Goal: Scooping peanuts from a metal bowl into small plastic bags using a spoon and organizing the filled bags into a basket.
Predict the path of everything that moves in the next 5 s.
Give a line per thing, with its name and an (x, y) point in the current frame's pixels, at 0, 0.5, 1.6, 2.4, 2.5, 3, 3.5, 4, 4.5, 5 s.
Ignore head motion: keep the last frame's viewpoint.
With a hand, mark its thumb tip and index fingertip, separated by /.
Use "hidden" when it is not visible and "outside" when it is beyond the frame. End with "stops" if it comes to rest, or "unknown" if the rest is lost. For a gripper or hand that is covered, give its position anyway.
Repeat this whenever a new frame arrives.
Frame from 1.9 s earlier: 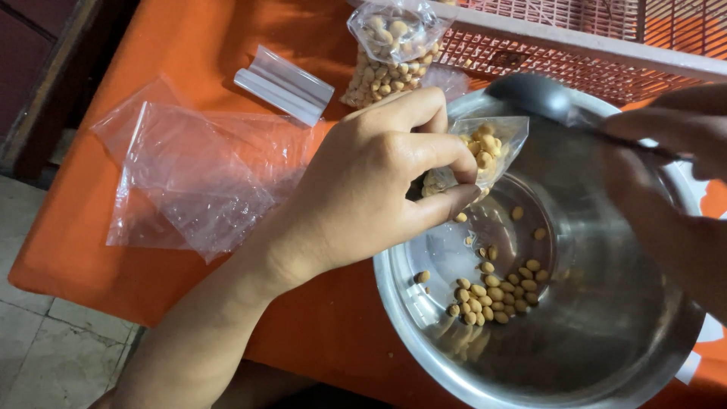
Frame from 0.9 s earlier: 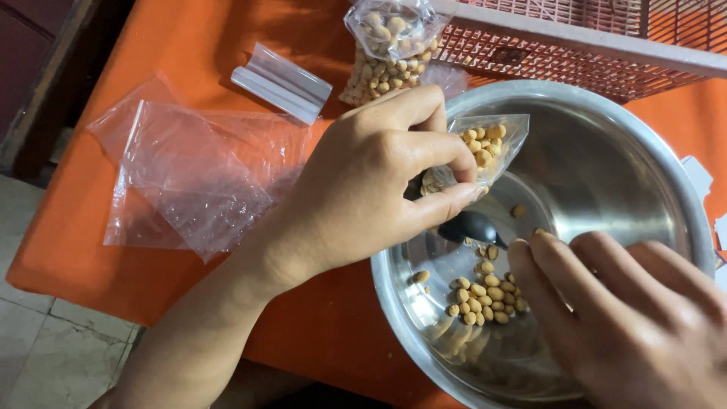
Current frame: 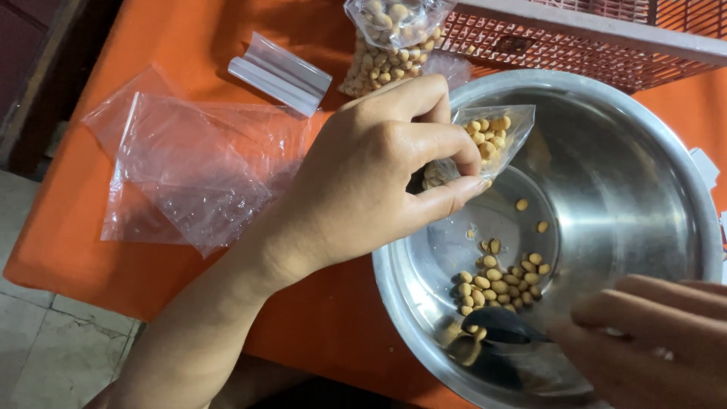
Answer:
black plastic spoon: (513, 329) (587, 192) (573, 237) (556, 310) (556, 313) (585, 201) (579, 159) (534, 265) (542, 322) (568, 157)
right hand: (570, 345)/(559, 329) (667, 198)/(639, 177) (613, 259)/(607, 264) (609, 308)/(592, 304) (607, 308)/(593, 309) (668, 203)/(639, 179) (649, 214)/(643, 187) (587, 266)/(582, 257) (590, 319)/(576, 307) (652, 183)/(628, 155)

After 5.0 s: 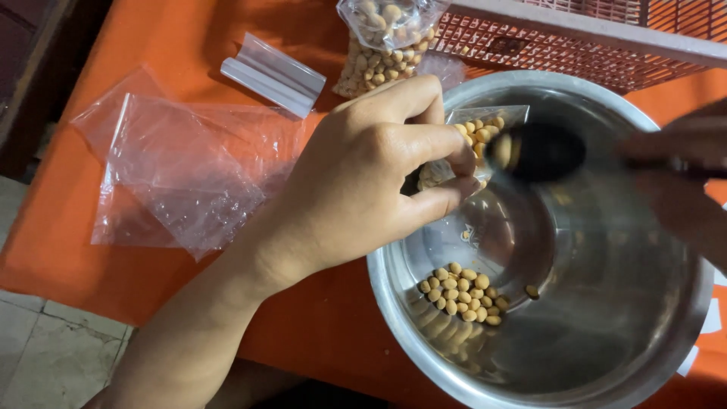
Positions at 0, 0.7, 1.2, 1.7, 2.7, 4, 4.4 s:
black plastic spoon: (562, 156) (530, 258) (540, 313) (563, 109) (568, 219) (547, 117) (570, 197)
left hand: (474, 183)/(457, 169) (474, 181)/(458, 176) (478, 181)/(460, 175) (473, 177)/(460, 170) (480, 169)/(456, 168) (476, 170)/(471, 163) (471, 173)/(461, 169)
right hand: (646, 181)/(621, 153) (573, 256)/(574, 250) (575, 305)/(564, 296) (633, 141)/(607, 115) (621, 246)/(610, 224) (619, 145)/(607, 121) (630, 244)/(623, 216)

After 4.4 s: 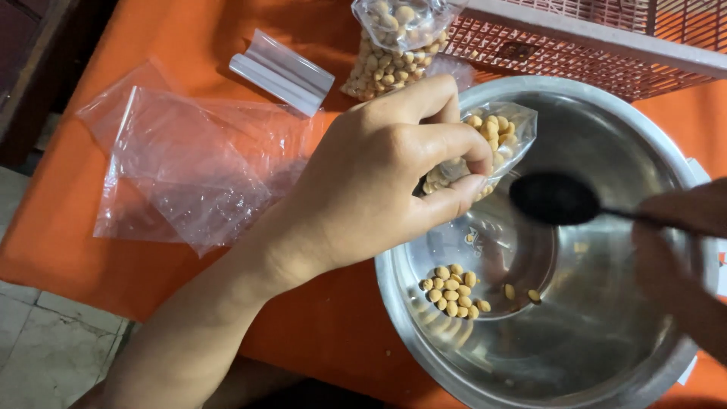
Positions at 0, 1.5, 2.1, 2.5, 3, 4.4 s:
black plastic spoon: (577, 204) (582, 151) (562, 216) (497, 303) (544, 288) (568, 136)
right hand: (637, 253)/(631, 225) (661, 170)/(644, 140) (615, 227)/(618, 209) (549, 306)/(536, 291) (613, 276)/(580, 258) (635, 169)/(629, 146)

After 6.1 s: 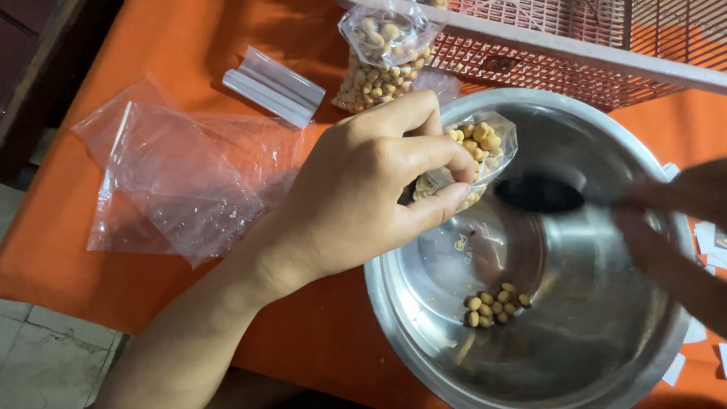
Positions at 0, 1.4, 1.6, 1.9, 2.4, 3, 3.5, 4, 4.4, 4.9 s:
black plastic spoon: (559, 195) (524, 131) (559, 184) (515, 294) (509, 326) (490, 320) (562, 190) (559, 197) (539, 268) (520, 297)
right hand: (625, 247)/(616, 221) (596, 158)/(579, 136) (632, 214)/(622, 187) (552, 286)/(557, 273) (547, 326)/(537, 305) (534, 323)/(518, 303) (631, 201)/(601, 177) (622, 234)/(608, 213) (579, 269)/(583, 262) (562, 298)/(556, 286)

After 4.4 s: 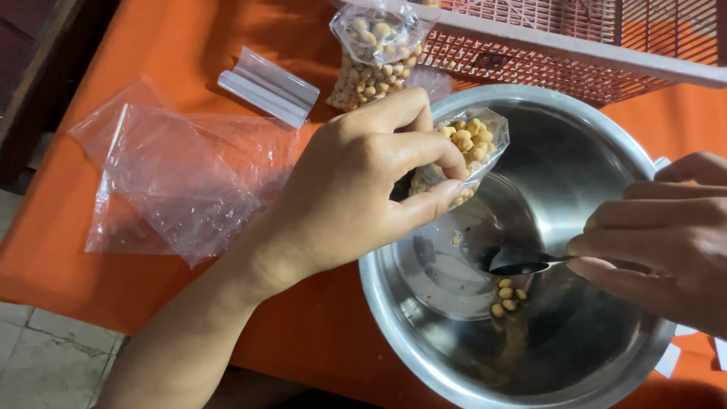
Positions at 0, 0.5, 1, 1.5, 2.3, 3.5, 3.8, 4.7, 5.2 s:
black plastic spoon: (532, 261) (513, 290) (510, 322) (550, 175) (510, 251) (504, 130) (546, 245) (541, 285) (500, 331)
right hand: (570, 261)/(575, 254) (553, 289)/(548, 278) (550, 314)/(534, 301) (620, 186)/(595, 169) (554, 260)/(555, 246) (568, 157)/(552, 136) (592, 255)/(582, 235) (575, 287)/(585, 286) (545, 343)/(539, 323)

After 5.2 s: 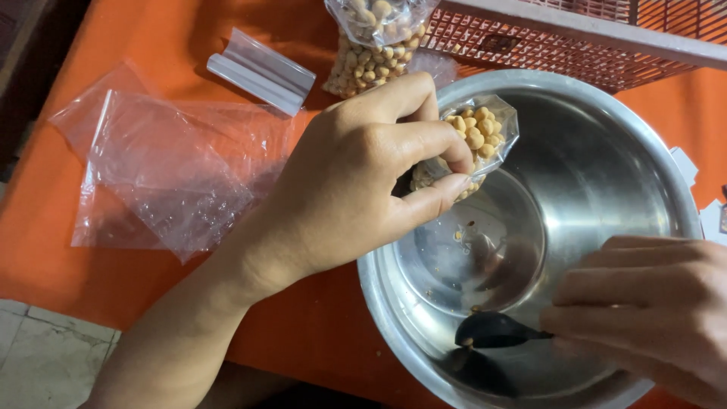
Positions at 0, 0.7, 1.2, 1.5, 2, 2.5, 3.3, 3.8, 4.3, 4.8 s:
black plastic spoon: (505, 332) (523, 117) (535, 213) (431, 270) (431, 270) (431, 270) (431, 270) (431, 270) (431, 270) hidden
small clear plastic bag of peanuts: (474, 140) (468, 150) (473, 145) (476, 143) (479, 174) (543, 174) (583, 253) (558, 284) (562, 267) (580, 279)
left hand: (466, 179)/(453, 172) (467, 178)/(457, 170) (471, 187)/(458, 180) (466, 192)/(463, 182) (454, 193)/(463, 177) (603, 376)/(622, 69) (586, 386)/(566, 87) (572, 380)/(565, 272) (557, 369)/(562, 229) (563, 395)/(571, 236)
right hand: (553, 345)/(547, 323) (593, 143)/(584, 127) (571, 207)/(568, 203) (551, 160)/(548, 137) (514, 144)/(521, 143) (659, 118)/(698, 151) (513, 309)/(553, 166) (502, 326)/(526, 217) (681, 290)/(660, 192) outside

